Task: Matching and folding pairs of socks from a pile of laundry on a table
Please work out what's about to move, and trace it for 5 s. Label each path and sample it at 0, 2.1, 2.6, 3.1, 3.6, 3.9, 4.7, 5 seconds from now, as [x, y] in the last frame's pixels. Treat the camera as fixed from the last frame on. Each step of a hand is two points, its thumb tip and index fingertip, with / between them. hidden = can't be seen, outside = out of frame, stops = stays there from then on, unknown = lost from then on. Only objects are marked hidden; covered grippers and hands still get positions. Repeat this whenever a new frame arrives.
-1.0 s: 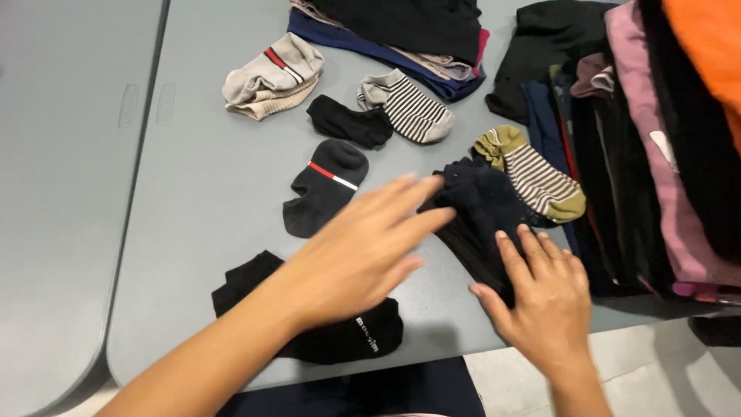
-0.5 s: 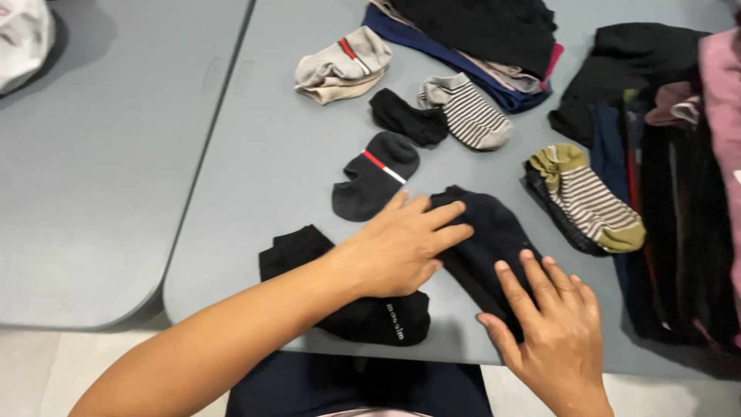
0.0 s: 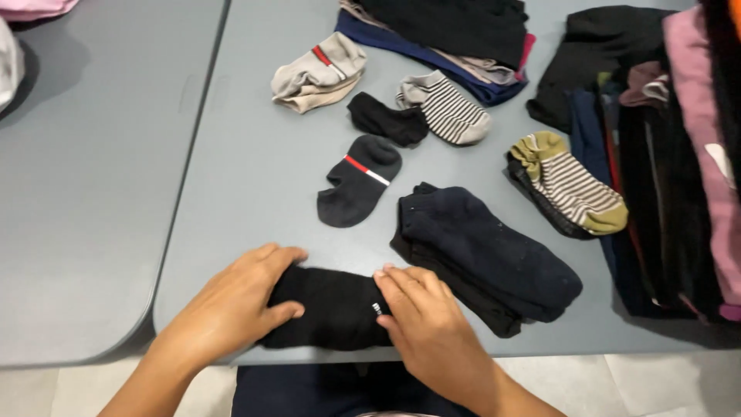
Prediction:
black socks with white logo: [331, 308] [435, 254] [290, 232] [290, 242] stops
dark sock with red and white stripe: [359, 181] [188, 160] [112, 170] stops
beige and light gray socks: [318, 73] [318, 73] [318, 73] [318, 73] [329, 71] [315, 80] [439, 144] [504, 118]
gray-cuffed black and white striped socks: [447, 108] [447, 108] [447, 108] [447, 108] [447, 108] [449, 115] [432, 191] [432, 191]
left hand: [300, 310]/[303, 258] [209, 185]/[197, 148] [324, 214]/[331, 165] [317, 229]/[320, 197] [328, 113]/[322, 79] [289, 101]/[297, 93] [422, 125]/[432, 132] [479, 98]/[502, 82]
right hand: [380, 313]/[378, 275] [464, 285]/[485, 257] [336, 268]/[319, 239] [397, 211]/[389, 160] [448, 157]/[451, 116] [442, 162]/[444, 136] [507, 167]/[511, 92] [509, 140]/[543, 93]

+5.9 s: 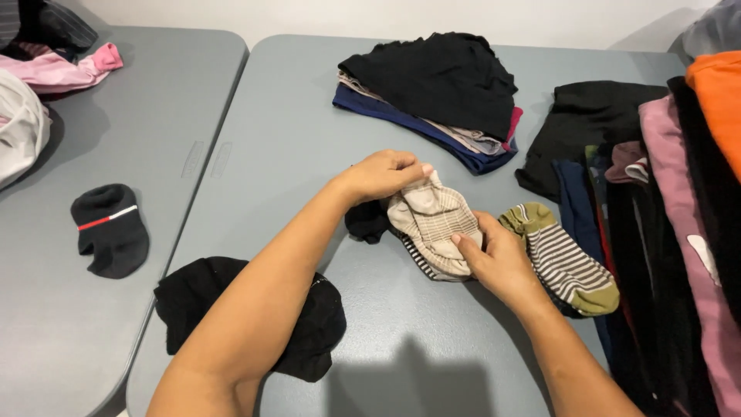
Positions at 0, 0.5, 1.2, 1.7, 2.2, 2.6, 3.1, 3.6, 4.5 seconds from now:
left hand: [428, 172]/[418, 183] [429, 167]/[428, 169] [422, 158]/[423, 158] [402, 201]/[402, 179] [415, 186]/[409, 182] [411, 188]/[409, 188] [405, 150]/[395, 148] [417, 198]/[416, 164] [420, 220]/[423, 206]
right hand: [456, 237]/[460, 217] [475, 218]/[475, 223] [496, 205]/[499, 223] [472, 220]/[479, 209] [446, 262]/[460, 247] [454, 261]/[462, 260] [479, 249]/[480, 254] [493, 214]/[491, 218] [442, 253]/[441, 249]

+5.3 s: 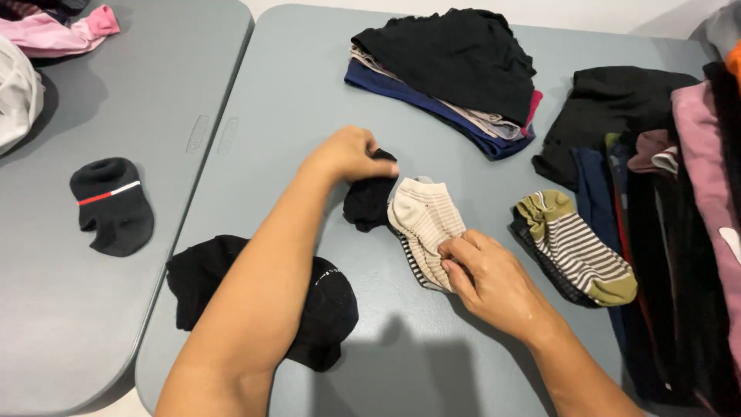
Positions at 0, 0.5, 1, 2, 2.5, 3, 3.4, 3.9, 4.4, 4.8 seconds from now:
black socks with white logo: [278, 302] [278, 302] [278, 302] [278, 302] [248, 300] [260, 334] stops
beige and light gray socks: [431, 226] [429, 227] [430, 230] [430, 230] [430, 230] [428, 236] [420, 256] [429, 278] [415, 268] [435, 288]
gray-cuffed black and white striped socks: [415, 262] [415, 262] [415, 262] [415, 262] [415, 262] [407, 269] [405, 290] [423, 314] [416, 313] [430, 296]
small black sock: [370, 195] [343, 167] [301, 144] hidden hidden hidden hidden hidden hidden hidden
olive-toed striped sock stack: [574, 249] [574, 249] [574, 249] [574, 249] [554, 252] [547, 246] [547, 246] [565, 256] [481, 233] [461, 294]
left hand: [396, 172]/[374, 160] [371, 150]/[349, 124] [337, 94]/[330, 78] [313, 305]/[300, 237] [342, 323]/[326, 258] [403, 195]/[402, 169] [400, 236]/[397, 209] [527, 217]/[555, 207] [441, 223]/[448, 201] [406, 298]/[418, 256]
right hand: [445, 263]/[444, 261] [451, 257]/[447, 244] [451, 252]/[451, 236] [604, 193]/[606, 181] [538, 240]/[553, 228] [437, 269]/[459, 246] [438, 292]/[454, 265] [434, 293]/[442, 272] [437, 299]/[445, 277] [456, 313]/[440, 283]

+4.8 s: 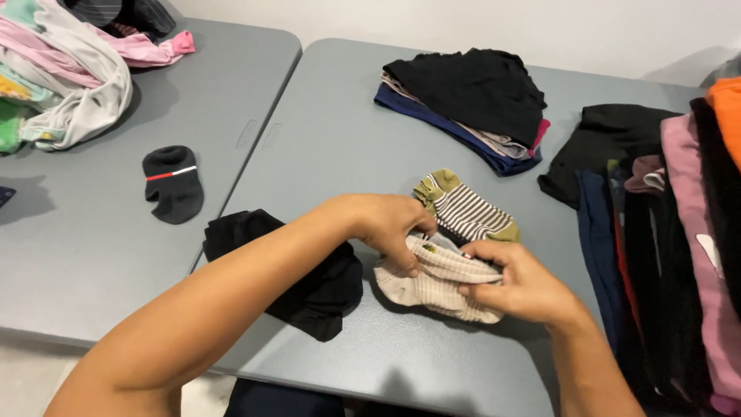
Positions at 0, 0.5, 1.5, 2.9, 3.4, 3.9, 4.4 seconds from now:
black socks with white logo: [296, 280] [296, 280] [296, 280] [235, 270] [249, 262] [378, 262] [462, 254]
beige and light gray socks: [442, 276] [450, 280] [445, 235] [456, 232] [457, 241] [538, 253] [543, 249]
gray-cuffed black and white striped socks: [437, 281] [458, 251] [455, 210] [464, 206] [478, 225] [563, 242] [573, 244]
olive-toed striped sock stack: [467, 211] [467, 211] [467, 211] [435, 260] [435, 259] hidden hidden
left hand: [417, 275]/[429, 246] [418, 276]/[434, 246] [400, 203]/[436, 209] [356, 286]/[338, 267] [334, 332]/[340, 301] [445, 354]/[457, 322] [507, 377]/[562, 315]
right hand: [460, 296]/[447, 269] [483, 293]/[455, 244] [487, 262]/[463, 235] [477, 274]/[480, 221] [474, 284]/[490, 247] [541, 306]/[569, 275] [557, 318]/[577, 270]

